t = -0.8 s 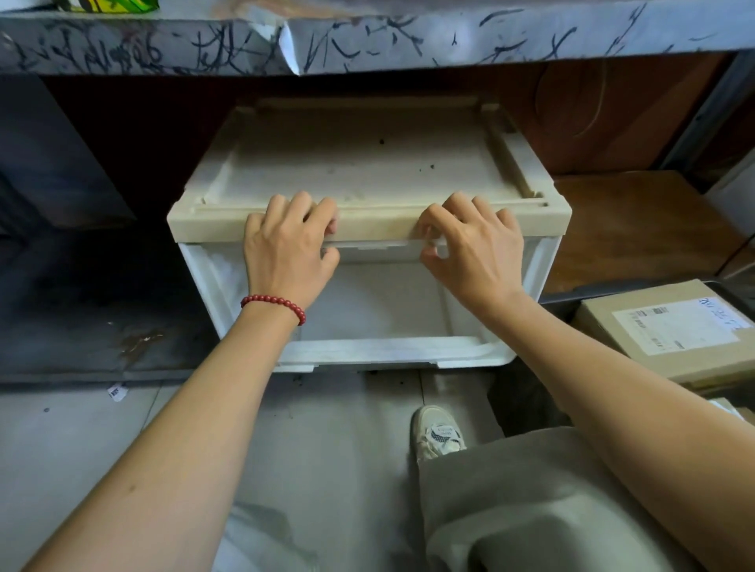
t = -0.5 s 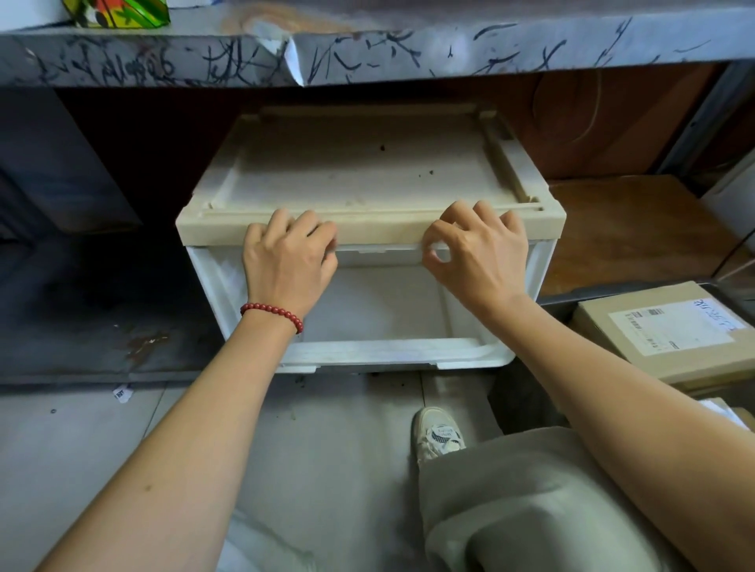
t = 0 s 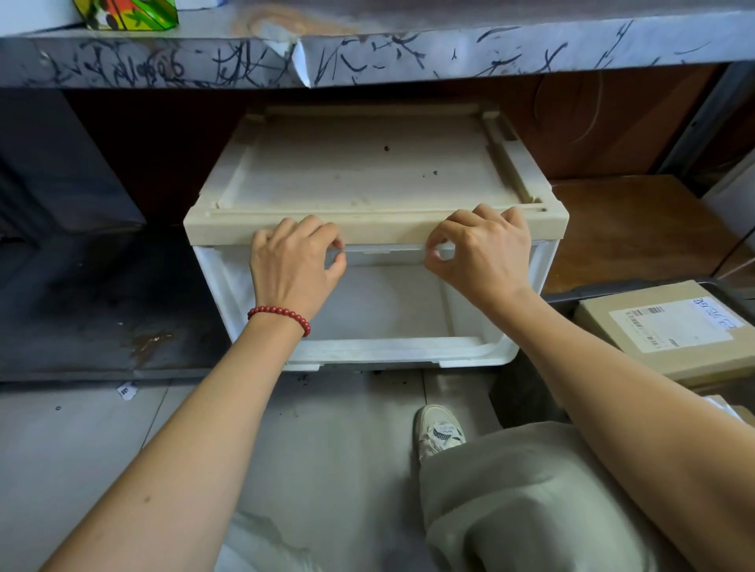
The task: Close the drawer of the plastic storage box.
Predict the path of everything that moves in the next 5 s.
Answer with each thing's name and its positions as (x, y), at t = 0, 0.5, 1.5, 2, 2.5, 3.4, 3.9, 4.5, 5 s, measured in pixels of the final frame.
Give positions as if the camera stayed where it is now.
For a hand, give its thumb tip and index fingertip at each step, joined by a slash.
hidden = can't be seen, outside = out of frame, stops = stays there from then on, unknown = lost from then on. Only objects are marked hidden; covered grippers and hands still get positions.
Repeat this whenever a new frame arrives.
translucent ribbed plastic box door: (380, 250) (380, 250) (376, 250) (374, 250) (373, 257) (381, 302) (385, 351) (378, 330) (376, 299)
left hand: (335, 252)/(332, 249) (348, 264)/(337, 247) (349, 224)/(325, 202) (352, 224)/(327, 203) (357, 239)/(331, 206) (353, 349)/(345, 311) (348, 442)/(344, 397) (329, 446)/(330, 408) (351, 390)/(346, 359)
right hand: (439, 244)/(438, 246) (433, 263)/(434, 265) (413, 247)/(433, 252) (417, 248)/(438, 251) (424, 262)/(442, 266) (473, 355)/(483, 305) (477, 433)/(483, 387) (459, 426)/(460, 391) (446, 386)/(445, 359)

